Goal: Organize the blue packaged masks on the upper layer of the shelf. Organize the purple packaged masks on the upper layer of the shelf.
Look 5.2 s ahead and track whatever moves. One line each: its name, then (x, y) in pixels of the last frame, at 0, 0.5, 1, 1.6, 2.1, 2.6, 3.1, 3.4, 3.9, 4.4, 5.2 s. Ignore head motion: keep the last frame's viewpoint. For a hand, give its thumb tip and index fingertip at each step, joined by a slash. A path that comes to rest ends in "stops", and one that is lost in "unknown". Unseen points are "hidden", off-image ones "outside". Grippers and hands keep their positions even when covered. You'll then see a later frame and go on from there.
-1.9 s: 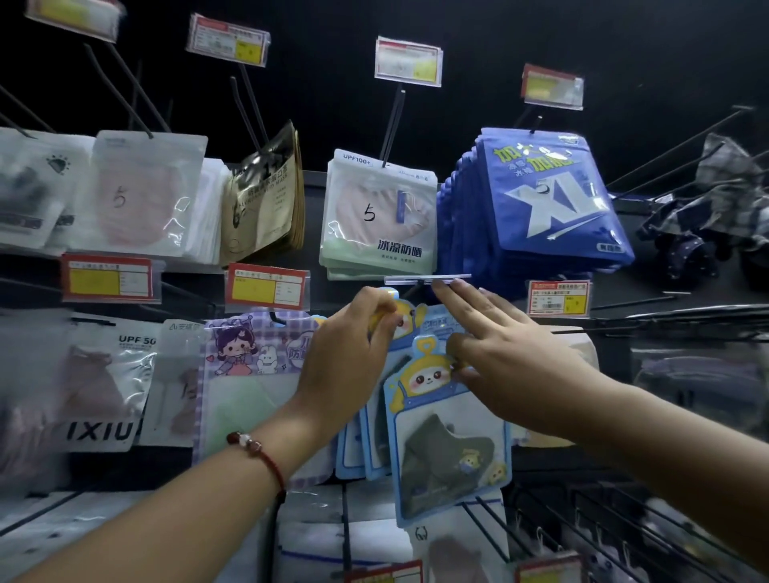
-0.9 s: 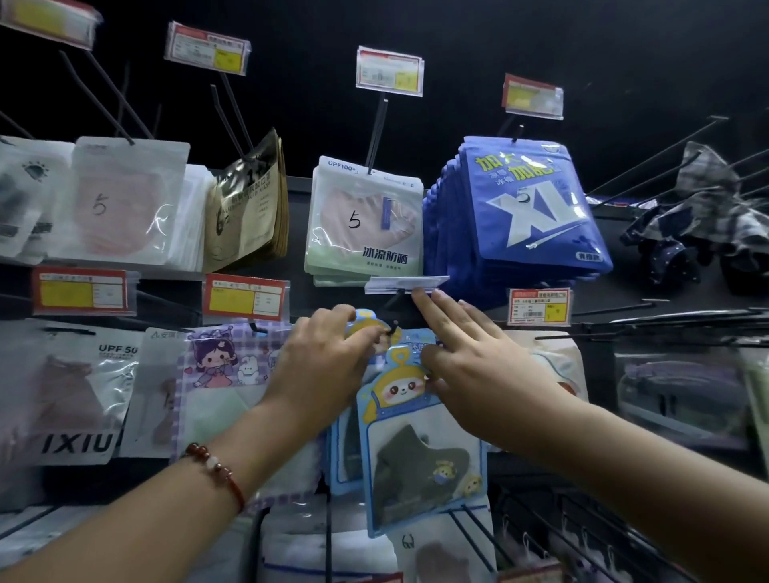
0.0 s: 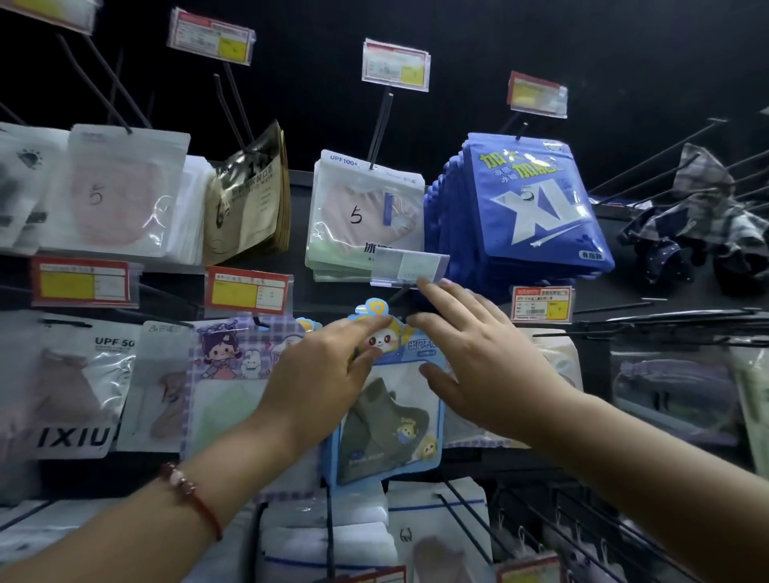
purple plaid pack with green mask: (238, 394) (238, 394) (238, 394) (238, 394) (249, 407) (246, 413) (234, 409) (243, 517) outside outside (626, 494)
purple plaid pack with gray-blue mask: hidden hidden hidden hidden hidden hidden (141, 442) (148, 568) hidden hidden (534, 505)
clear label holder with white note: (408, 268) (411, 268) (411, 297) (408, 302) stops
left hand: (381, 346)/(391, 310) (378, 332)/(383, 298) (362, 358)/(367, 312) (275, 446)/(262, 392) (196, 408)/(178, 384) (200, 421)/(199, 418) (128, 413)/(154, 359) (161, 514)/(185, 501) outside (542, 504)/(511, 454) (564, 401)/(543, 389)
right hand: (427, 371)/(418, 324) (430, 373)/(420, 327) (425, 393)/(413, 346) (321, 481)/(325, 385) (280, 412)/(309, 361) (302, 409)/(297, 405) (308, 383)/(300, 380) (335, 489)/(320, 484) outside (626, 582)/(624, 560) (608, 418)/(604, 387)

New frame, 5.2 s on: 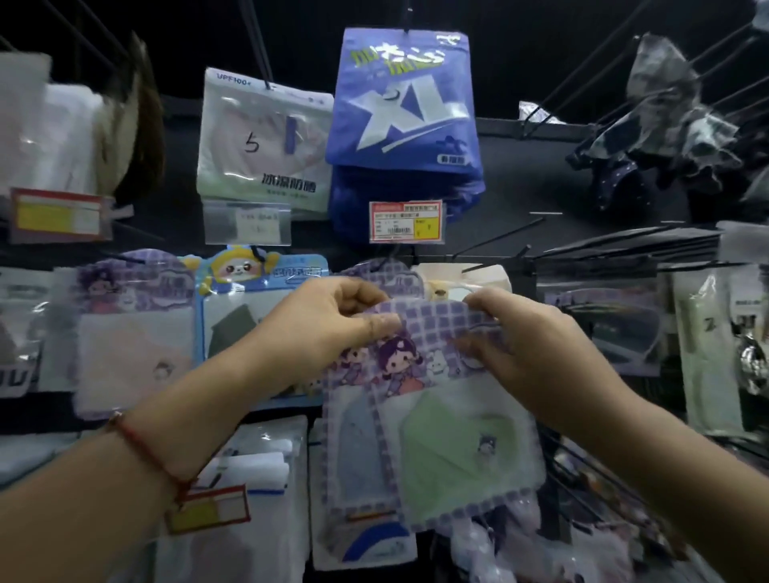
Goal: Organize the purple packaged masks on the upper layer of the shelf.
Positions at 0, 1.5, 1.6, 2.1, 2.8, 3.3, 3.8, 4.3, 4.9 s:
purple plaid pack with green mask: (454, 415) (436, 382) (440, 383) (409, 349) (389, 334) (377, 325) (377, 325) (377, 325) hidden
purple plaid pack with gray-blue mask: (358, 427) (383, 281) (379, 278) hidden hidden hidden hidden hidden hidden
red, white and yellow barcode price tag: (406, 222) (416, 204) (414, 208) (414, 198) (409, 190) (402, 221) stops
left hand: (403, 322)/(393, 312) (349, 267)/(364, 253) (338, 261)/(359, 246) (385, 285)/(385, 263) (376, 255)/(377, 250) (352, 341)/(343, 301) (142, 445)/(140, 386) (68, 393)/(58, 346) (74, 387)/(50, 405)
right hand: (457, 340)/(456, 307) (435, 285)/(436, 286) (432, 285)/(433, 286) (424, 283)/(418, 250) (431, 277)/(424, 252) (369, 334)/(373, 277) (155, 450)/(191, 373) (44, 445)/(90, 385) (74, 449)/(110, 403)

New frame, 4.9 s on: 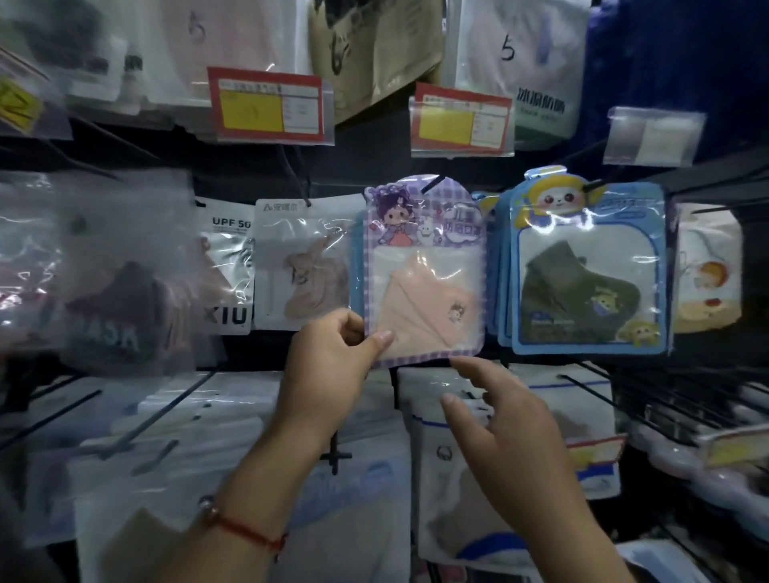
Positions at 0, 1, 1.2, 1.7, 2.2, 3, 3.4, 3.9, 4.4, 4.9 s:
purple plaid pack with pink mask: (424, 272) (489, 243) (499, 298) (589, 373) (724, 381) outside outside outside outside (737, 279)
purple plaid pack with pale mask: hidden (353, 211) (356, 220) (504, 300) (618, 363) (709, 351) (747, 229) (736, 213) hidden hidden
left hand: (393, 326)/(372, 344) (427, 342)/(448, 296) (431, 237)/(479, 275) (565, 315)/(571, 349) (673, 278)/(659, 292) (744, 209)/(743, 190) (741, 188)/(761, 157) (735, 177)/(741, 157) outside (750, 211)/(767, 182)
right hand: (441, 389)/(447, 343) (578, 284)/(562, 245) (585, 324)/(567, 281) (634, 281)/(658, 193) (744, 288)/(746, 269) outside outside outside outside outside

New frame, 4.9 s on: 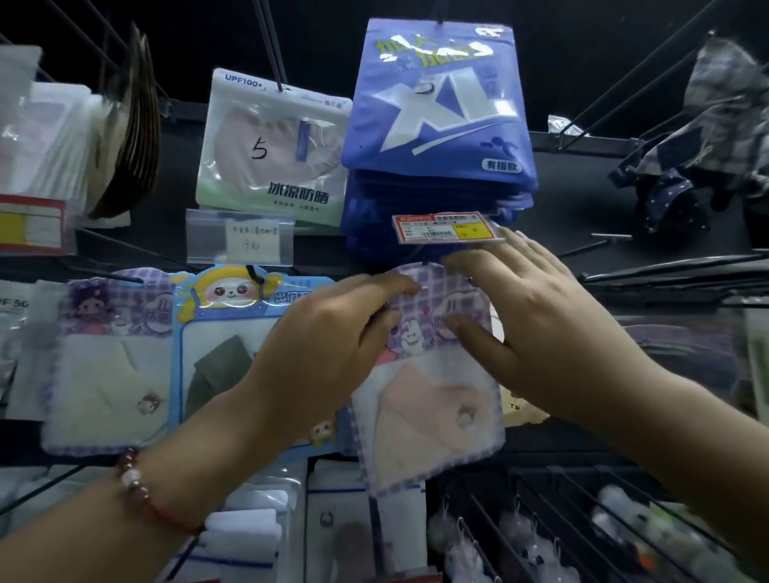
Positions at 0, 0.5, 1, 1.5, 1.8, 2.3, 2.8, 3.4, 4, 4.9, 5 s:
purple plaid pack with pink mask: (427, 379) (439, 370) (400, 365) stops
purple plaid pack with cream mask: (111, 363) (111, 363) (111, 363) (111, 363) (111, 363) (131, 361) (120, 365) (19, 375) (82, 369) outside outside
red, white and yellow barcode price tag: (446, 228) (447, 229) (436, 241) stops
left hand: (392, 308)/(409, 278) (405, 279)/(419, 249) (381, 355)/(370, 316) (134, 483)/(130, 410) (45, 473)/(49, 406) (73, 395)/(64, 384) (69, 398)/(50, 412) outside (22, 392)/(40, 336) outside outside
right hand: (450, 317)/(450, 266) (461, 321)/(457, 254) (429, 362)/(428, 278) outside/(164, 444) outside/(53, 427) outside outside/(23, 460) (7, 447)/(58, 424) (91, 403)/(124, 370) outside/(20, 354) (26, 425)/(13, 378)

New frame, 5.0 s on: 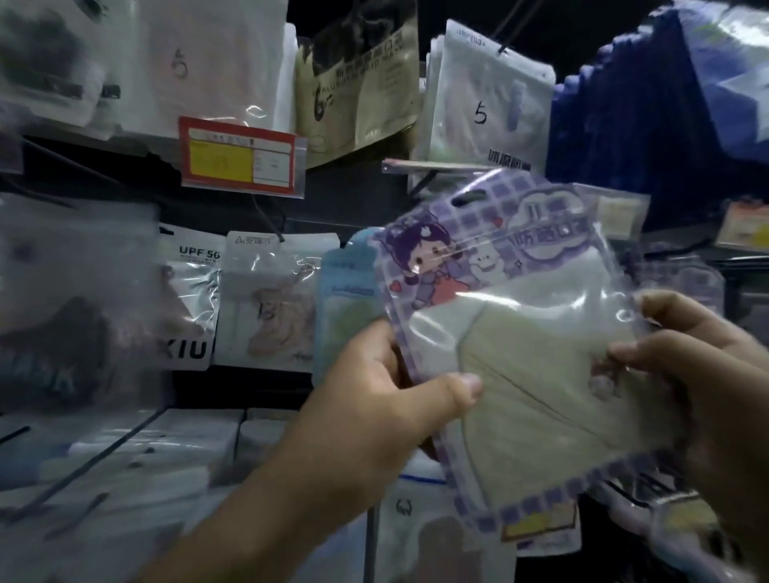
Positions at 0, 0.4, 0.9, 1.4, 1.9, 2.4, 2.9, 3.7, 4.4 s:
purple plaid pack with cream mask: (529, 349) (625, 423) (724, 405) (727, 372) (720, 332) (677, 334) (731, 341) hidden hidden
red, white and yellow barcode price tag: (745, 226) (745, 226) (745, 226) outside outside outside outside hidden hidden
left hand: (474, 390)/(474, 344) (601, 366)/(609, 361) (705, 316)/(731, 283) (711, 289)/(723, 260) (696, 250)/(707, 222) (657, 295)/(641, 265) (642, 443)/(599, 368) (285, 544)/(245, 429) (189, 517)/(171, 418)
right hand: (613, 370)/(607, 332) (706, 358)/(670, 340) (745, 309)/(729, 308) (767, 307)/(759, 238) (745, 294)/(743, 222) (735, 313)/(724, 242) (711, 441)/(685, 355) (363, 545)/(358, 424) (237, 519)/(263, 413)

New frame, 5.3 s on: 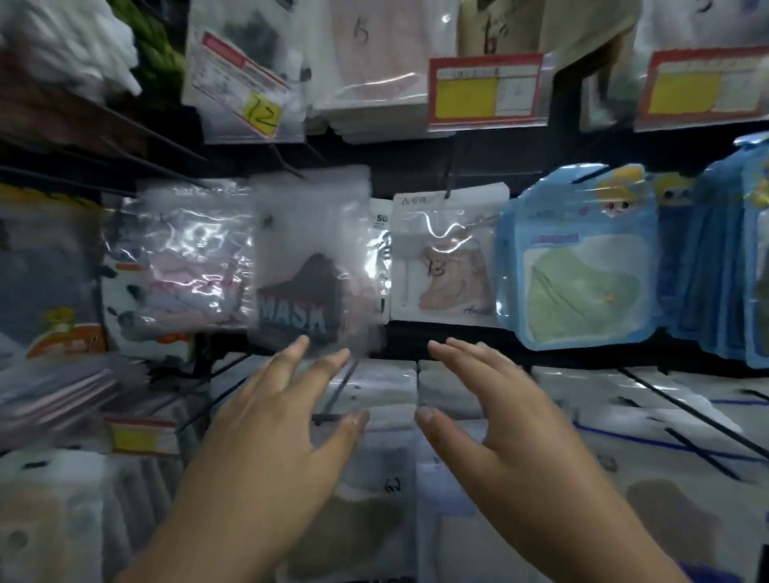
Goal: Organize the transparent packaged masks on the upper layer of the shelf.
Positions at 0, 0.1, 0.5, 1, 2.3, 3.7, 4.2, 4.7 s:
transparent pack with black MASK mask: (310, 262) (310, 262) (318, 264) (315, 264) (292, 337) (164, 294) (173, 308) (177, 304)
transparent pack with pink mask: hidden hidden hidden hidden (148, 302) (36, 248) (118, 239) (137, 257)
left hand: (369, 401)/(350, 331) (308, 386)/(296, 319) (220, 344)/(223, 284) (236, 296)/(240, 276) (174, 340)/(189, 330) outside/(15, 136) (84, 137)/(101, 117) (107, 157)/(127, 150)
right hand: (412, 405)/(416, 323) (350, 389)/(364, 316) (317, 311)/(369, 286) (340, 308)/(342, 318) (241, 247)/(279, 178) (145, 214)/(109, 197) (125, 207)/(121, 209) (116, 183)/(133, 197)

